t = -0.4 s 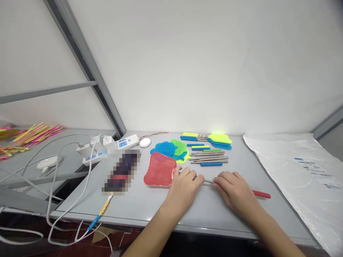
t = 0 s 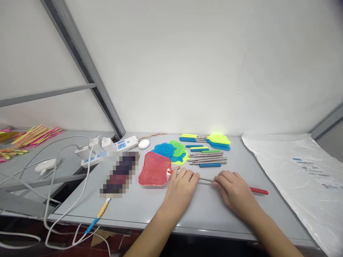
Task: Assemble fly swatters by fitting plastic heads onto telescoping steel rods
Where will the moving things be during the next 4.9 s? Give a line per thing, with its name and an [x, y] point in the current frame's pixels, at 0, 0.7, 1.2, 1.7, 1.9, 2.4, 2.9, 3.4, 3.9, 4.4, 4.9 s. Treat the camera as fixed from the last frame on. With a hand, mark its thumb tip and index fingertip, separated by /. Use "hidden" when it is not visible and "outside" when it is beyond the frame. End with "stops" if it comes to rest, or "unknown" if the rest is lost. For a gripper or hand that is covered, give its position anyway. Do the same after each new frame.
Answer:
red telescoping fly swatter: [203, 179] [188, 174] [183, 166] [194, 173] [190, 175] [189, 179] [193, 179] [184, 178] [181, 179] [184, 178] [182, 175]
left hand: [192, 179]/[197, 178] [197, 177]/[196, 177] [197, 184]/[204, 179] [200, 188]/[196, 196] [200, 185]/[201, 182] [194, 178]/[196, 180] [191, 178]/[195, 180] [200, 180]/[199, 181] [188, 179]/[186, 181] [182, 178]/[182, 180] [205, 180]/[203, 182]
right hand: [217, 181]/[215, 183] [218, 181]/[220, 182] [222, 179]/[227, 185] [223, 179]/[222, 179] [221, 180]/[221, 180] [223, 184]/[224, 183] [234, 189]/[234, 187] [223, 185]/[225, 186] [225, 187]/[226, 187] [229, 189]/[229, 188] [229, 186]/[230, 187]

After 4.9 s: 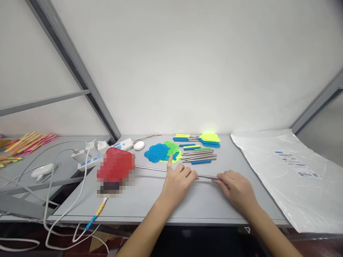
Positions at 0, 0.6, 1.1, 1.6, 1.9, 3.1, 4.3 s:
red telescoping fly swatter: [174, 172] [164, 169] [170, 170] [168, 173] [170, 174] [167, 164] [154, 156]
left hand: [195, 175]/[194, 177] [175, 170]/[173, 172] [184, 172]/[186, 171] [182, 174]/[183, 176] [182, 174]/[183, 176] [193, 168]/[194, 168] [192, 162]/[190, 165]
right hand: [216, 179]/[218, 181] [219, 179]/[221, 181] [207, 174]/[206, 173] [212, 178]/[212, 180] [219, 179]/[218, 181] [216, 174]/[215, 172] [221, 168]/[219, 169]

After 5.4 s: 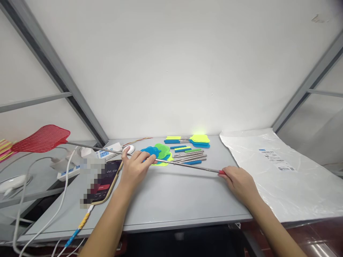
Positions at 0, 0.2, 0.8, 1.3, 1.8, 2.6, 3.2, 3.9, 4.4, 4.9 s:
red telescoping fly swatter: [137, 157] [134, 155] [155, 163] [123, 182] [164, 170] [189, 175] [185, 178] [192, 181] stops
left hand: [153, 158]/[154, 159] [151, 157]/[151, 158] [129, 158]/[120, 145] outside/[17, 177] [76, 169]/[81, 165] [91, 177]/[93, 178] [103, 177]/[116, 180] [111, 185]/[129, 175] [107, 193]/[117, 179] [124, 187]/[136, 175]
right hand: [221, 172]/[225, 177] [221, 172]/[224, 177] [237, 188]/[237, 186] [226, 175]/[223, 174] [241, 171]/[235, 166] [241, 170]/[239, 167] [230, 174]/[226, 170] [225, 174]/[223, 171] [217, 176]/[219, 174] [210, 178]/[215, 181]

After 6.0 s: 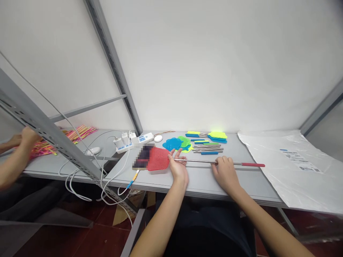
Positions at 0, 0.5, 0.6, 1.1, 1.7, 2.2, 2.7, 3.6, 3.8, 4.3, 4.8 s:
red telescoping fly swatter: [205, 162] [203, 162] [204, 163] [209, 162] [199, 152] [199, 144] [197, 143] [193, 138] [195, 138] [191, 135] [195, 131]
left hand: [167, 154]/[173, 151] [165, 159]/[166, 160] [166, 158]/[167, 159] [168, 158]/[170, 158] [160, 133]/[164, 134] [184, 126]/[187, 130] [184, 128]/[188, 132] [183, 127]/[187, 131] [187, 128]/[191, 132] [186, 128]/[193, 134] [175, 127]/[177, 128]
right hand: [213, 164]/[214, 165] [216, 164]/[216, 165] [216, 164]/[216, 165] [218, 163]/[217, 164] [223, 168]/[224, 169] [210, 161]/[215, 169] [203, 151]/[207, 160] [208, 159]/[211, 170] [208, 157]/[211, 167] [201, 147]/[203, 156] [214, 141]/[212, 141]

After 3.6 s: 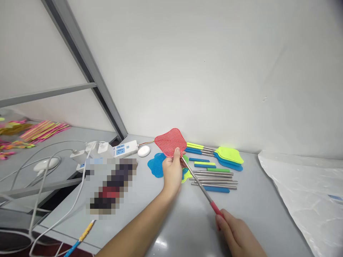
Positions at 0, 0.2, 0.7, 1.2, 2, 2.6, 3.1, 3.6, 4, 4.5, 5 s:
red telescoping fly swatter: [194, 176] [198, 178] [195, 175] [202, 167] [215, 171] [208, 172] [215, 167] [217, 147] [212, 146] [212, 145] [213, 149]
left hand: [179, 148]/[185, 152] [185, 152]/[192, 156] [184, 155]/[195, 162] [165, 149]/[170, 148] [186, 156]/[183, 144] [224, 185]/[224, 171] [215, 175]/[213, 180] [204, 145]/[206, 148] [200, 142]/[201, 146] [193, 145]/[195, 148] [192, 185]/[196, 178]
right hand: [216, 214]/[219, 232] [216, 210]/[221, 228] [207, 195]/[208, 210] [229, 180]/[225, 176] [243, 175]/[247, 179] [212, 203]/[215, 204] [246, 185]/[247, 180] [250, 160]/[235, 151] [234, 156]/[227, 149] [227, 163]/[227, 151] [211, 207]/[204, 194]

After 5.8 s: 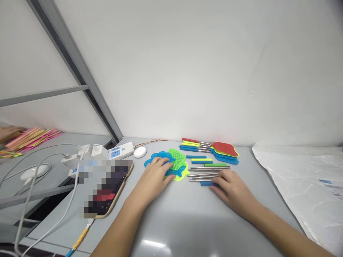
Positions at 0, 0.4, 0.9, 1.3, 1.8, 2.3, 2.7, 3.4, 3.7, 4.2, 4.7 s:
blue handle grip: [210, 183] [209, 184] [216, 195] [216, 187] [219, 185] [218, 185] [221, 191] [221, 195] [221, 195] [217, 189] [211, 183]
steel telescoping rod: [207, 180] [207, 180] [207, 180] [207, 180] [208, 178] [207, 183] [208, 185] [208, 187] [208, 188] [208, 185] [205, 184]
blue mesh swatter head: [156, 161] [156, 161] [156, 161] [156, 161] [156, 161] [157, 161] [156, 164] [160, 202] [167, 214] [172, 194] [172, 191]
blue mesh swatter head: hidden hidden hidden hidden hidden hidden [163, 161] [166, 177] [166, 174] [166, 162] [164, 161]
left hand: [173, 175]/[175, 168] [182, 181]/[183, 175] [180, 179]/[181, 174] [177, 177]/[178, 175] [176, 176]/[175, 177] [177, 179]/[176, 186] [165, 169]/[162, 154] [170, 211]/[175, 168] [182, 222]/[184, 168] [182, 186]/[174, 157] [188, 194]/[184, 162]
right hand: [214, 186]/[213, 184] [213, 185]/[211, 183] [216, 199]/[214, 196] [216, 190]/[223, 199] [216, 185]/[212, 180] [213, 185]/[214, 184] [213, 187]/[216, 187] [213, 191]/[218, 193] [213, 190]/[217, 191] [213, 188]/[214, 186] [216, 186]/[210, 180]

